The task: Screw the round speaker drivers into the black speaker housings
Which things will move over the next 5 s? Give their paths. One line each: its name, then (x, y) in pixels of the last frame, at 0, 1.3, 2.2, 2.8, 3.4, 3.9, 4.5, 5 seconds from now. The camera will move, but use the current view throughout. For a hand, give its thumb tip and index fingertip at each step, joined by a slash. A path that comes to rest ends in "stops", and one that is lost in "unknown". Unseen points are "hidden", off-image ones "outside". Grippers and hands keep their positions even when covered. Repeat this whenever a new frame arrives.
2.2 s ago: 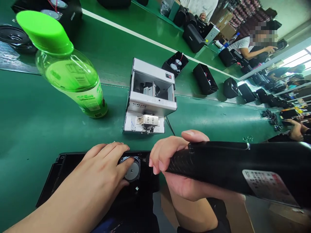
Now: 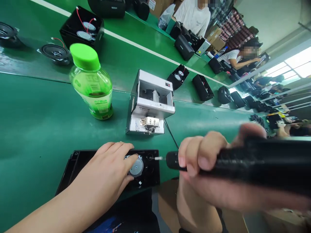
black electric screwdriver: (243, 163) (202, 203) (205, 181) (207, 163) (161, 154) (171, 156) (198, 144) (236, 104)
black speaker housing with two drivers: (112, 172) (113, 170) (111, 174) (115, 171) (114, 172) (113, 171) (117, 169) (119, 170)
left hand: (124, 169)/(135, 162) (126, 171)/(135, 163) (129, 174)/(137, 165) (123, 196)/(134, 183) (121, 195)/(136, 182) (116, 199)/(132, 182) (96, 188)/(105, 164) (97, 172)/(105, 157)

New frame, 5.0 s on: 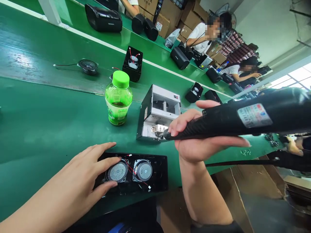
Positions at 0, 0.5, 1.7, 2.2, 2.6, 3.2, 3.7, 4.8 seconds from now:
black electric screwdriver: (233, 118) (195, 210) outside outside outside (200, 166) (231, 118) (185, 144)
left hand: (110, 174)/(117, 161) (112, 174)/(123, 161) (111, 177)/(122, 164) (111, 177)/(122, 164) (110, 179)/(121, 162) (108, 177)/(121, 165) (107, 174)/(118, 164) (109, 179)/(124, 164)
right hand: (269, 134)/(192, 105) (195, 197)/(180, 191) (150, 221)/outside outside outside/(105, 220) unknown

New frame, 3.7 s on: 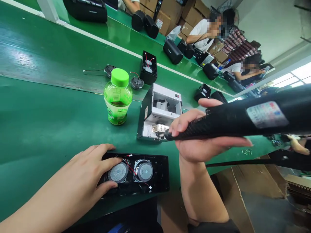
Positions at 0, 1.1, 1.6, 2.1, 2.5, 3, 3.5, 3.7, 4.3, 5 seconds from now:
black electric screwdriver: (238, 118) (189, 146) (206, 144) (226, 141) (244, 139) (247, 142) (237, 143) (224, 204) (177, 204) (159, 226)
left hand: (107, 174)/(118, 164) (109, 179)/(124, 164) (111, 181)/(123, 167) (111, 181)/(122, 165) (111, 180)/(120, 164) (113, 177)/(122, 163) (112, 176)/(124, 162) (111, 178)/(124, 163) stops
right hand: (264, 124)/(197, 104) (208, 165)/(159, 138) unknown

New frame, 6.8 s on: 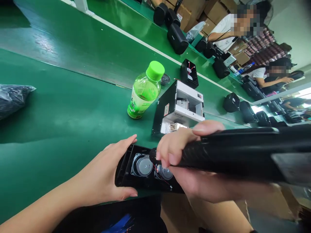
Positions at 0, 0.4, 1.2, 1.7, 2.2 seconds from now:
black electric screwdriver: (233, 152) (197, 143) (268, 138) outside (302, 159)
left hand: (135, 190)/(135, 137) (136, 192)/(136, 136) (135, 190)/(136, 139) (127, 183)/(130, 138) (132, 194)/(133, 136)

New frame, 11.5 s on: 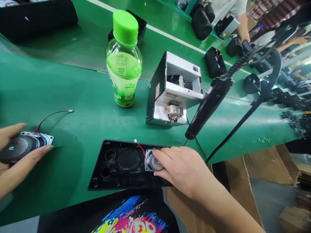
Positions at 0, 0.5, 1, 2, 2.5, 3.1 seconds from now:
right hand: (153, 174)/(154, 156) (157, 172)/(153, 154) (141, 156)/(148, 162) (151, 173)/(152, 158) (151, 173)/(151, 159) (152, 168)/(154, 159)

